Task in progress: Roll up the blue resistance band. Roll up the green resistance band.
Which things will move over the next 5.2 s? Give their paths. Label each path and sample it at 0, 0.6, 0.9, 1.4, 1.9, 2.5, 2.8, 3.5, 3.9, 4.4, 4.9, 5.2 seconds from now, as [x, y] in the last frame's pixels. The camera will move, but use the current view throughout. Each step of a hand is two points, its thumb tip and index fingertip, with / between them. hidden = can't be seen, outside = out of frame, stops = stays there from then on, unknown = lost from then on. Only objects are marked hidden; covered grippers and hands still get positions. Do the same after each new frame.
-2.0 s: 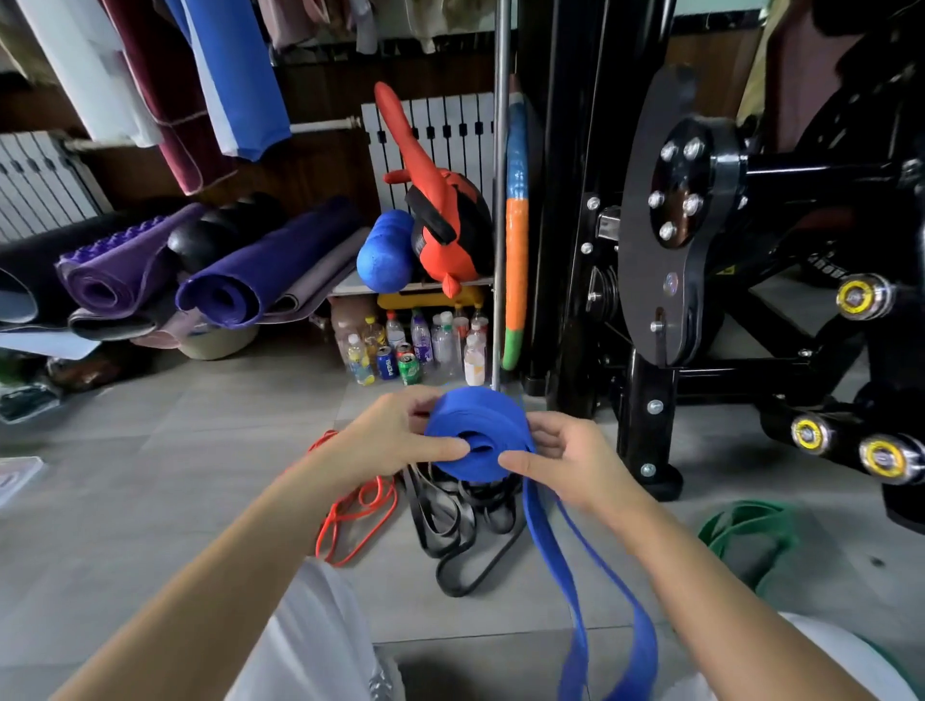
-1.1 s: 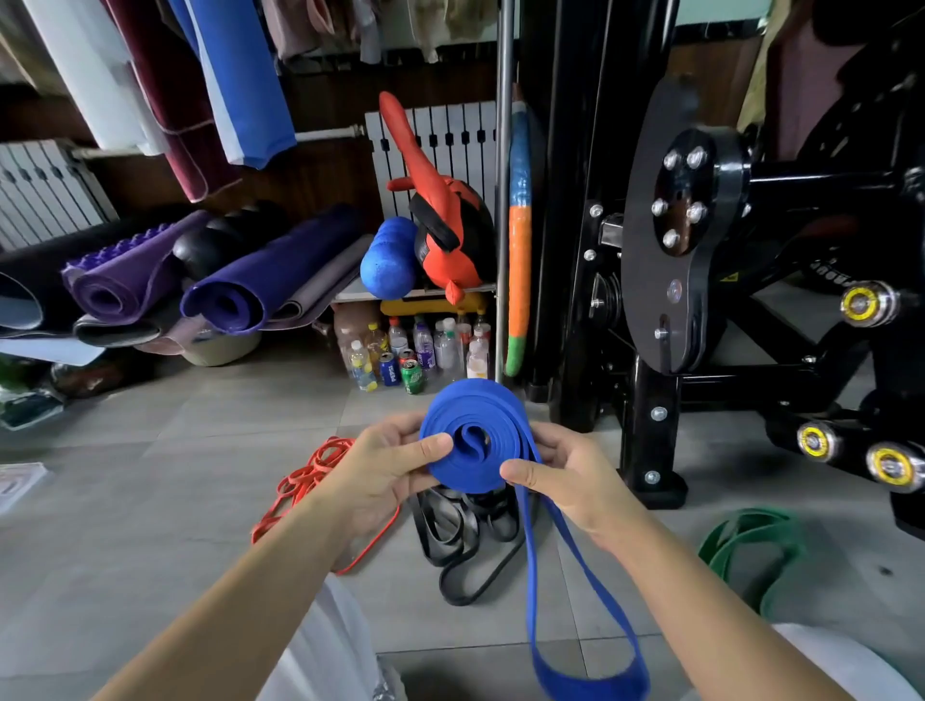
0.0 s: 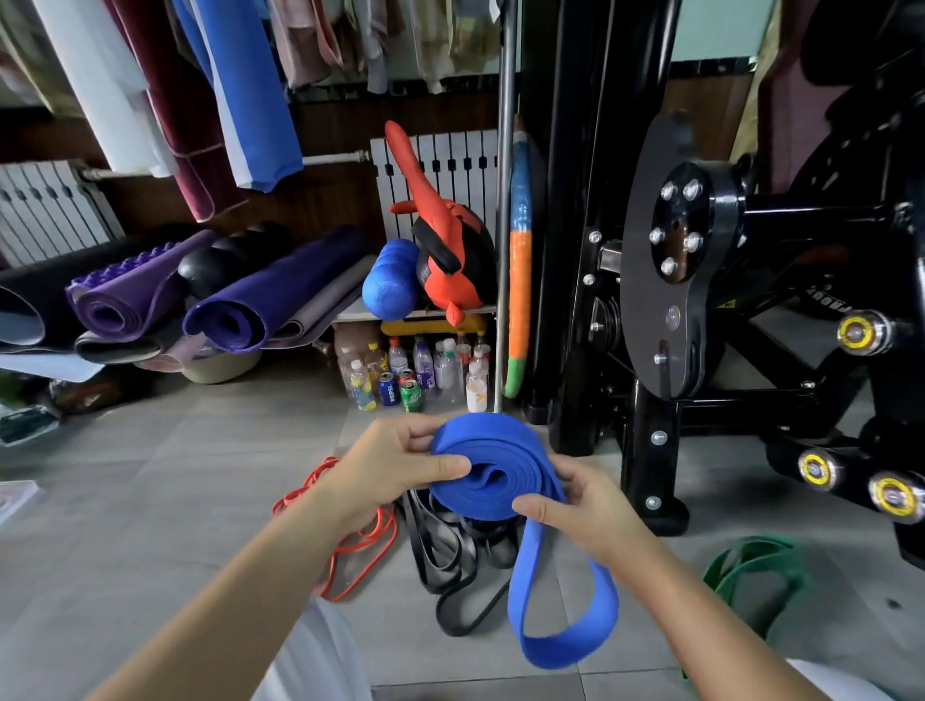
blue resistance band: [488, 471] [493, 518] [516, 515] [507, 523] [510, 536] [499, 517] [516, 502] [591, 530] [595, 542] stops
left hand: [468, 472]/[475, 434] [510, 492]/[523, 458] [500, 485]/[507, 449] [495, 492]/[510, 451] [511, 513]/[502, 448] [485, 482]/[482, 448] [500, 466]/[496, 434] [569, 511]/[572, 496] [580, 534]/[573, 525] [569, 533]/[573, 527] [567, 536]/[562, 536] [565, 548]/[560, 548]
right hand: [511, 503]/[508, 465] [511, 516]/[511, 484] [543, 514]/[532, 469] [529, 517]/[522, 476] [541, 534]/[533, 464] [527, 518]/[534, 466] [527, 509]/[547, 488] [581, 516]/[609, 514] [588, 529]/[603, 539] [596, 542]/[609, 543] [673, 586]/[703, 578] [697, 622]/[738, 593]

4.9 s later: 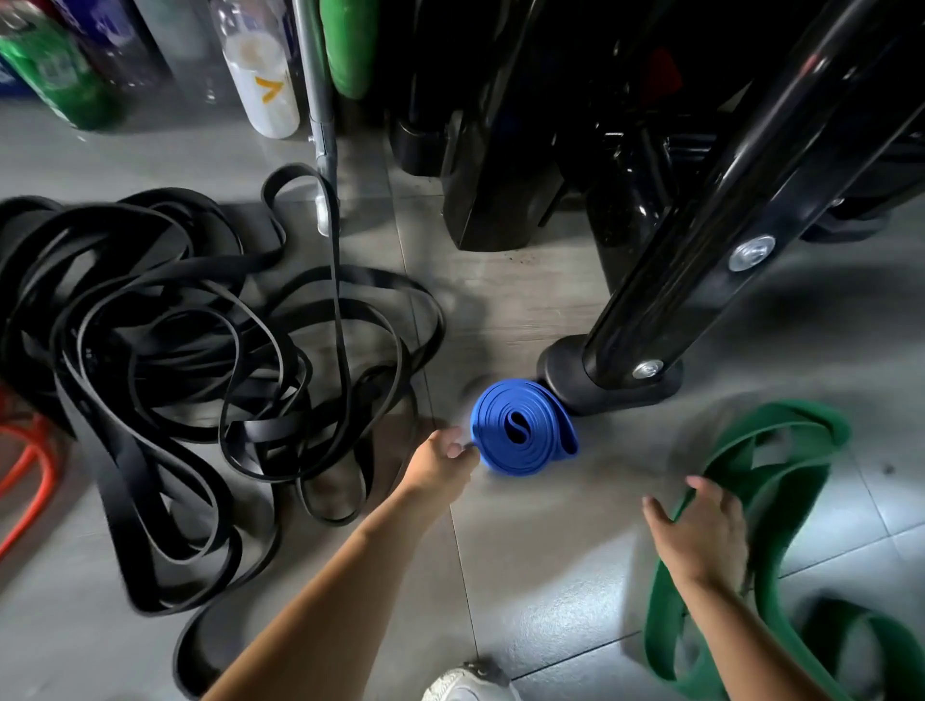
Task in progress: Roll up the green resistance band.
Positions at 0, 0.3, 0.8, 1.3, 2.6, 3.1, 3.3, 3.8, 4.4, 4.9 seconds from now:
green resistance band: [766, 520] [766, 520] [717, 524] [805, 669] hidden hidden hidden hidden hidden hidden
left hand: [477, 444]/[463, 427] [471, 465]/[458, 448] [473, 502]/[473, 505] outside/[747, 698] unknown
right hand: [646, 504]/[694, 487] [675, 561]/[758, 527] [710, 563]/[715, 559] [865, 640]/[887, 647] unknown

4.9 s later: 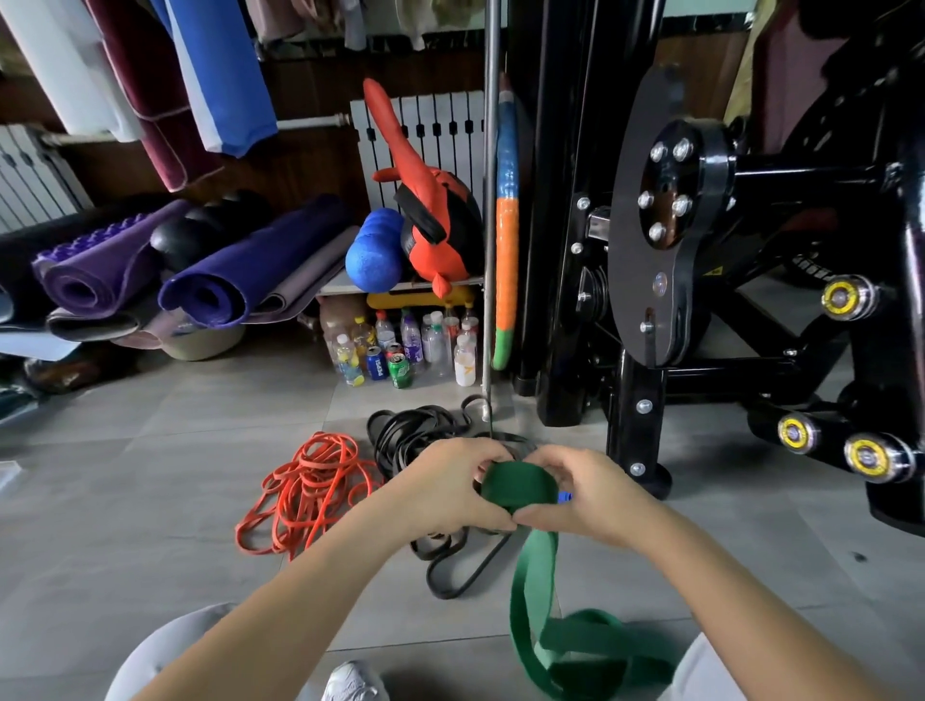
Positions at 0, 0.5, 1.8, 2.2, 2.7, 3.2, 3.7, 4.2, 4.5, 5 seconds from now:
green resistance band: [519, 487] [523, 473] [525, 447] [514, 442] [532, 275] [522, 209] [486, 366] [489, 376] [487, 402] [485, 476]
left hand: [516, 519]/[517, 476] [530, 504]/[519, 460] [532, 470]/[528, 426] [514, 451]/[538, 400] [530, 283]/[543, 217] [514, 215]/[524, 145] [483, 383]/[511, 324] [484, 375]/[493, 319] [485, 409]/[473, 374] [482, 491]/[503, 427]
right hand: [513, 519]/[516, 481] [522, 512]/[524, 453] [529, 481]/[523, 440] [517, 470]/[512, 417] [549, 321]/[543, 271] [539, 245]/[524, 199] [496, 381]/[482, 343] [502, 420]/[495, 368] [497, 428]/[486, 382] [492, 488]/[483, 427]

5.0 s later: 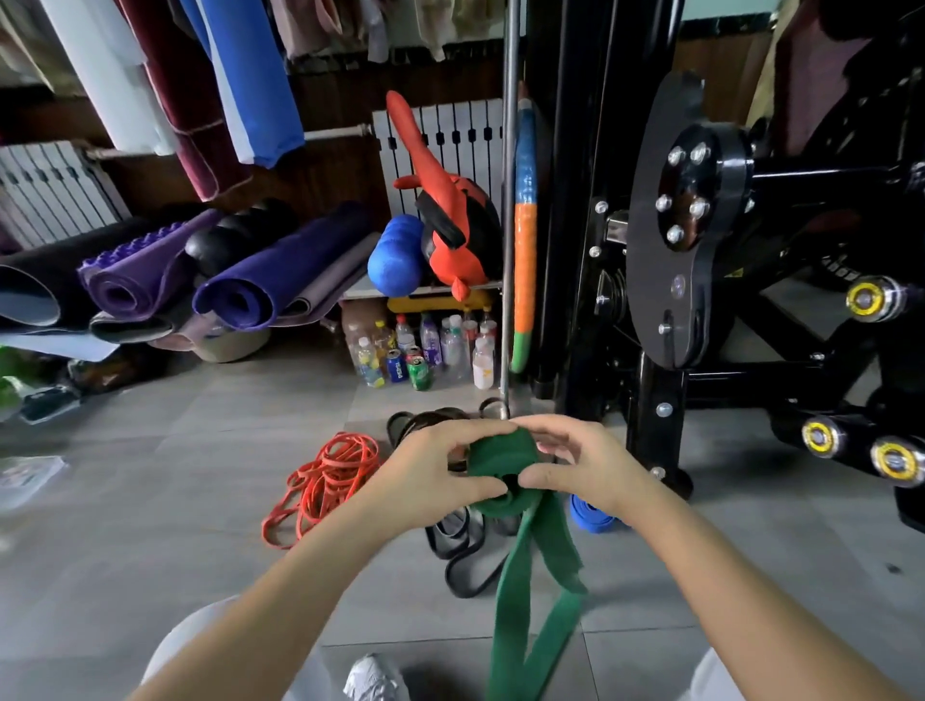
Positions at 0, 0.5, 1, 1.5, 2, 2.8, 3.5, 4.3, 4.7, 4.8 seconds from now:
green resistance band: [504, 470] [502, 422] [499, 424] [513, 472] [513, 452] [506, 447] [503, 463] [497, 484] [493, 444] [494, 445]
left hand: [501, 484]/[522, 422] [497, 436]/[482, 372] [492, 439]/[477, 378] [511, 473]/[550, 421] [504, 457]/[500, 408] [498, 448]/[499, 389] [504, 471]/[523, 404] [508, 483]/[546, 413] [494, 441]/[486, 372] [497, 442]/[481, 377]
right hand: [511, 481]/[502, 423] [525, 465]/[516, 414] [507, 461]/[504, 421] [517, 487]/[509, 449] [527, 479]/[524, 430] [521, 491]/[516, 428] [518, 483]/[514, 431] [510, 488]/[505, 443] [528, 474]/[522, 412] [527, 469]/[519, 420]

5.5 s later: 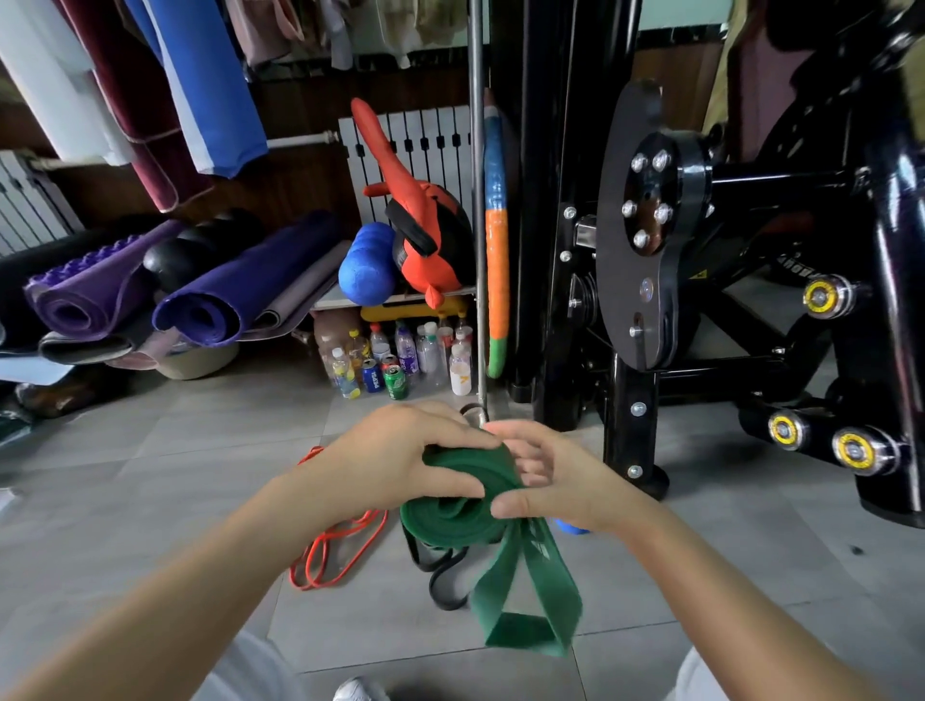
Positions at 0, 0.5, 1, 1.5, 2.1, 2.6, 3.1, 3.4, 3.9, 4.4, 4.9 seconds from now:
green resistance band: [462, 499] [402, 361] [332, 361] [301, 353] [339, 377] [405, 438] [428, 448] [451, 447] [441, 498] [462, 440] [458, 476]
left hand: [482, 488]/[503, 435] [391, 335]/[387, 274] [322, 333]/[317, 295] [287, 326]/[277, 299] [336, 354]/[333, 317] [417, 427]/[424, 375] [440, 430]/[446, 380] [462, 449]/[455, 373] [473, 489]/[500, 424] [463, 421]/[466, 366] [492, 468]/[522, 389]
right hand: [489, 512]/[481, 431] [503, 608]/[499, 572] [554, 537]/[549, 545] [560, 569]/[547, 559] [581, 556]/[589, 553] [443, 449]/[445, 382] [465, 472]/[454, 419] [484, 463]/[474, 419] [465, 488]/[458, 435] [497, 456]/[480, 414] [487, 473]/[475, 431]

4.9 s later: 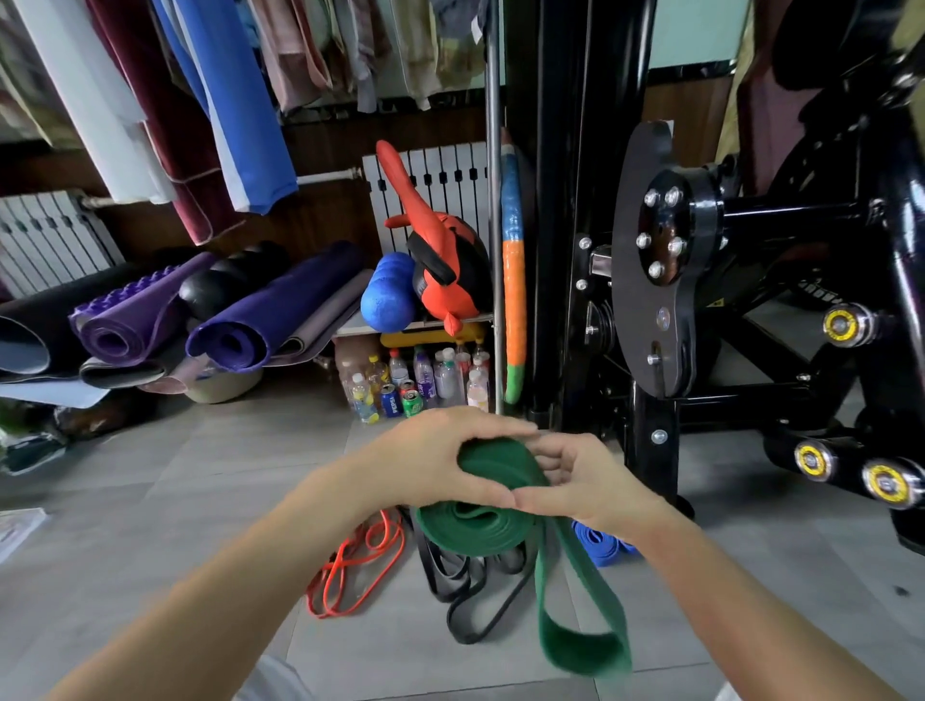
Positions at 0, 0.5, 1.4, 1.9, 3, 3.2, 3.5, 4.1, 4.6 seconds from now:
green resistance band: [480, 503] [497, 470] [483, 523] [475, 453] [496, 554] [486, 516] [484, 476] [496, 474] [554, 457]
left hand: [513, 496]/[542, 418] [511, 458]/[527, 398] [514, 514]/[550, 451] [480, 433]/[468, 377] [517, 517]/[534, 470] [493, 480]/[499, 442] [474, 445]/[466, 416] [486, 443]/[480, 417] [537, 432]/[519, 418]
right hand: [508, 500]/[496, 458] [538, 491]/[523, 434] [513, 512]/[511, 460] [528, 476]/[518, 408] [532, 514]/[511, 469] [551, 518]/[533, 468] [552, 470]/[523, 453] [543, 476]/[545, 461] [561, 471]/[582, 470]

